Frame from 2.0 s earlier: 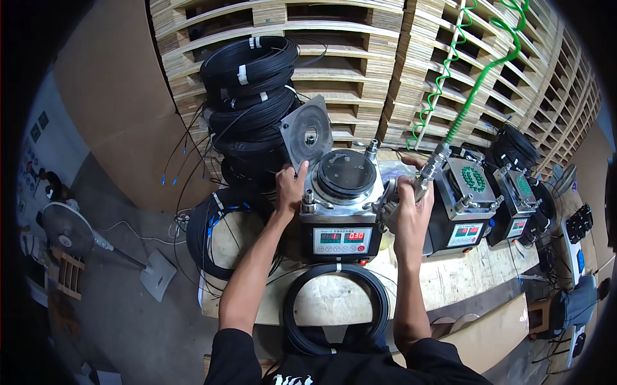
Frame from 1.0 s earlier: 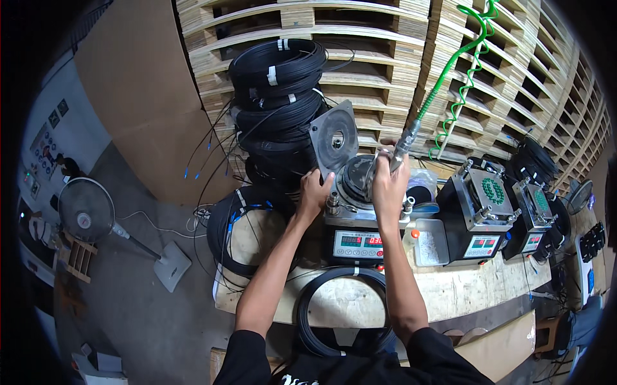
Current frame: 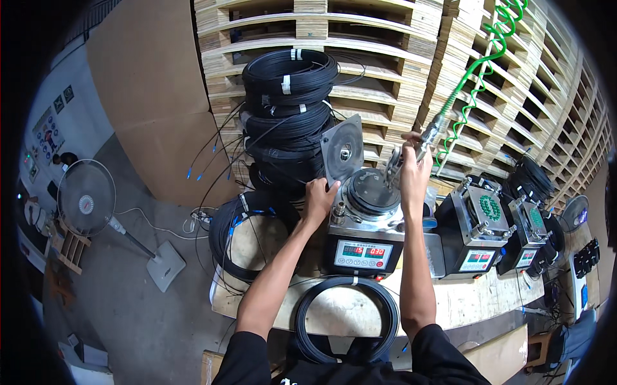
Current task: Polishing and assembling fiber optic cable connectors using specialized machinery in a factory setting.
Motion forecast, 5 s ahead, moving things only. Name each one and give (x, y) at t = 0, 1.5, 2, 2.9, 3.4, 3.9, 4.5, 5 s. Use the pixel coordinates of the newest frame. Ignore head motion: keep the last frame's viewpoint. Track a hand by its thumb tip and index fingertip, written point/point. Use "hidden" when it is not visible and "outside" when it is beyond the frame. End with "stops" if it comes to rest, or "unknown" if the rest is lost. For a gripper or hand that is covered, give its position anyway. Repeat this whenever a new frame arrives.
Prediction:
metal spray gun on green hose: (403, 162) (463, 226) (457, 219) (456, 198) (464, 205) (474, 151) (474, 166) (479, 157)
left hand: (340, 183)/(328, 189) (379, 208)/(382, 193) (375, 192)/(388, 183) (369, 199)/(385, 188) (365, 203)/(371, 195) (301, 167)/(299, 163) (321, 178)/(312, 187) (325, 176)/(319, 180)
right hand: (412, 143)/(407, 138) (465, 210)/(458, 203) (452, 200)/(444, 196) (456, 181)/(450, 177) (470, 186)/(462, 182) (473, 138)/(477, 147) (476, 154)/(480, 152) (404, 261)/(416, 245)

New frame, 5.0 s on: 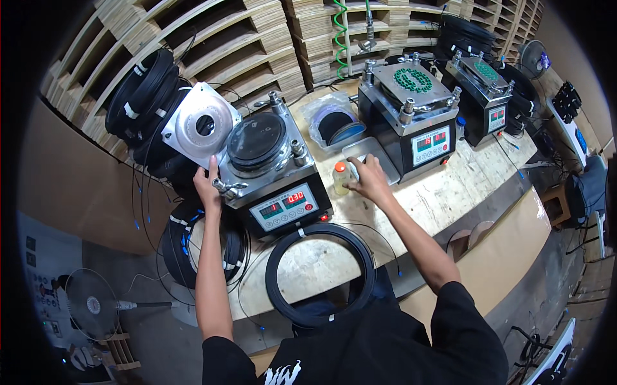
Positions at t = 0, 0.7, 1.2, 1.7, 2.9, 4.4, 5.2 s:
square metal polishing fixture plate: (202, 125) (204, 126) (206, 125) (204, 126) (204, 126) (249, 135) (255, 143)
small bottle with orange cap: (342, 177) (275, 132) (263, 109) (268, 125) (344, 179) (337, 187) (337, 187)
left hand: (213, 157)/(215, 162) (219, 156)/(222, 161) (221, 154)/(225, 159) (220, 155)/(223, 160) (217, 157)/(220, 164) (225, 155)/(218, 141) (230, 160)/(225, 150)
right hand: (347, 186)/(350, 163) (303, 131)/(278, 113) (285, 104)/(268, 94) (294, 121)/(272, 111) (342, 193)/(344, 162) (278, 114)/(279, 98) (282, 125)/(288, 114)

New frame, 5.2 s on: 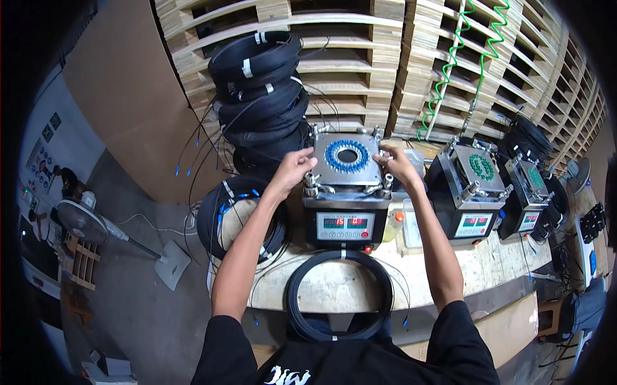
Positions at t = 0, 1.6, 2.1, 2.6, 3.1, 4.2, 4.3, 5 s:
left hand: (318, 160)/(313, 149) (305, 280)/(294, 266) (306, 274)/(301, 270) (286, 273)/(288, 284) (286, 321)/(280, 310) (329, 260)/(328, 251) (316, 261)/(317, 252) (255, 304)/(258, 305)
right hand: (373, 154)/(377, 147) (373, 270)/(375, 256) (371, 269)/(374, 256) (380, 278)/(386, 263) (421, 284)/(420, 277) (377, 236)/(366, 240) (375, 240)/(366, 244) (358, 260)/(352, 264)

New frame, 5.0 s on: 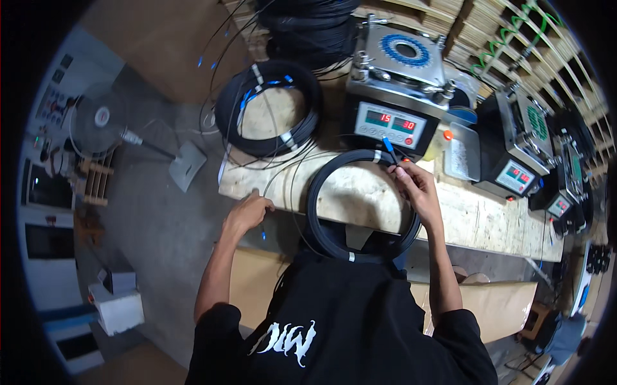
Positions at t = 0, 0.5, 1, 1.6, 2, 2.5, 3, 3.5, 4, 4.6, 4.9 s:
black fiber cable coil with blue connectors: (364, 205) (360, 208) (368, 206) (375, 205) (378, 206) (381, 205) (392, 204) (392, 203) (387, 201) stops
left hand: (267, 206)/(271, 208) (274, 206)/(285, 188) (323, 167)/(323, 158) (383, 186)/(383, 165) (407, 156)/(413, 152) (407, 160)/(409, 161) (399, 167)/(400, 167) (402, 176)/(401, 166) (410, 173)/(407, 168) stops
right hand: (398, 170)/(388, 174) (380, 177)/(372, 182) (383, 172)/(372, 171) (392, 172)/(382, 168) (396, 181)/(386, 178) (388, 189)/(389, 185) (458, 162)/(457, 156) (456, 162)/(454, 160) (463, 157)/(461, 152) (449, 167)/(447, 159) (437, 171)/(437, 161)

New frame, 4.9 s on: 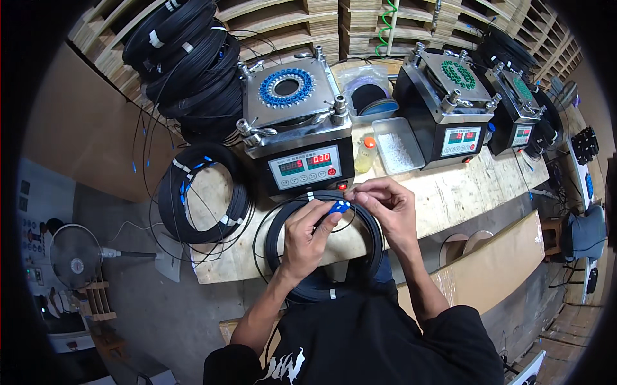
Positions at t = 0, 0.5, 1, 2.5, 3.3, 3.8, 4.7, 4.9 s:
left hand: (339, 214)/(336, 207) (343, 215)/(340, 209) (344, 213)/(343, 204) (343, 216)/(341, 210) (347, 216)/(344, 208) (348, 217)/(345, 209) (336, 210)/(337, 205) (321, 203)/(331, 200)
right hand: (361, 197)/(358, 186) (358, 206)/(355, 196) (358, 208)/(355, 201) (400, 150)/(397, 146) (363, 205)/(356, 197) (363, 208)/(356, 200) (348, 209)/(341, 196) (339, 222)/(334, 192)

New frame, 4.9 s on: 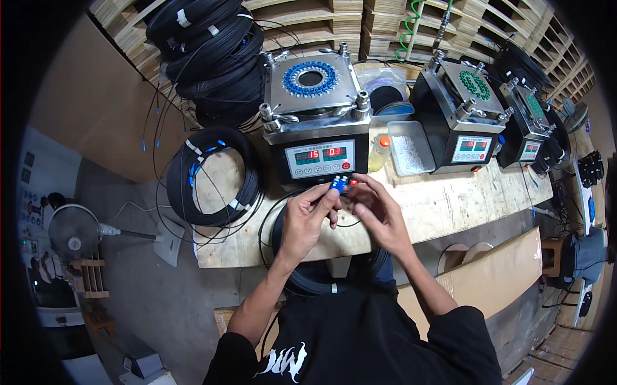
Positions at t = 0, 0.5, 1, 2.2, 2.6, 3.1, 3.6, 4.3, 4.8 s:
black fiber cable coil with blue connectors: (331, 240) (330, 241) (330, 238) (329, 237) (291, 250) (145, 229) (197, 166) (217, 160) (218, 165)
left hand: (335, 193)/(344, 191) (291, 221)/(292, 211) (266, 223)/(261, 214) (286, 236)/(271, 224) (234, 263)/(215, 250) (111, 268)/(102, 250) (156, 167)/(156, 167) (176, 162)/(174, 162) (180, 170)/(180, 163)
right hand: (351, 213)/(348, 184) (369, 225)/(372, 227) (394, 191)/(389, 195) (371, 215)/(374, 203) (338, 214)/(341, 195) (173, 153)/(165, 96) (216, 121)/(219, 100) (242, 122)/(245, 112) (244, 130)/(252, 122)

